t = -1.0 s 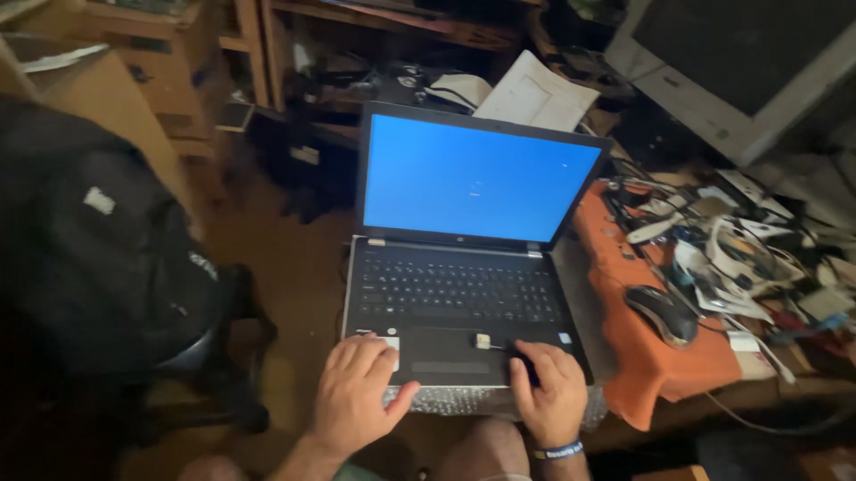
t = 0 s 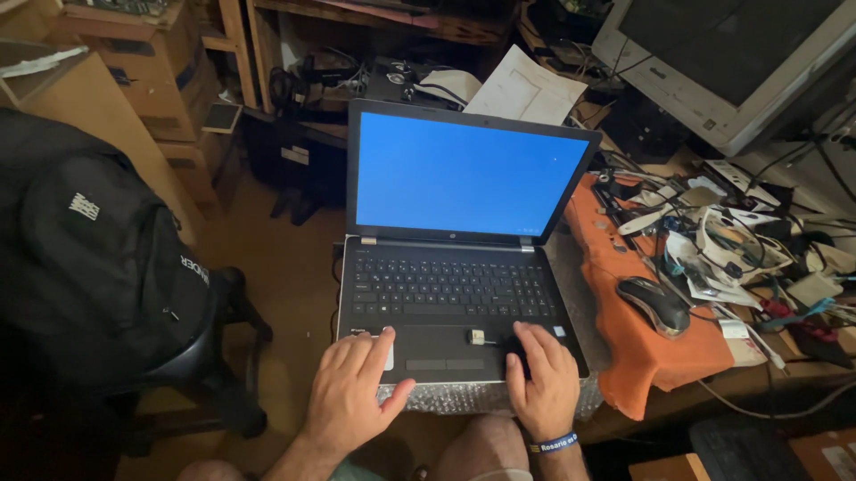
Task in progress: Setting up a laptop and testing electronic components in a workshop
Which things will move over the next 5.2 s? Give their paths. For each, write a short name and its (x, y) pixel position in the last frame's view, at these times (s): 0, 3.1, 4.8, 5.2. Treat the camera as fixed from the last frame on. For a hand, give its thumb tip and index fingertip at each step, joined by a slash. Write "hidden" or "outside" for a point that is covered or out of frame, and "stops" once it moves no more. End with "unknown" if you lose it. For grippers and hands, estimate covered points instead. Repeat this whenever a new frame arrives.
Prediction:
left hand: (411, 380)/(391, 332) (433, 393)/(418, 328) (384, 381)/(376, 368) (410, 386)/(381, 369)
right hand: (514, 355)/(516, 326) (531, 367)/(542, 334) unknown

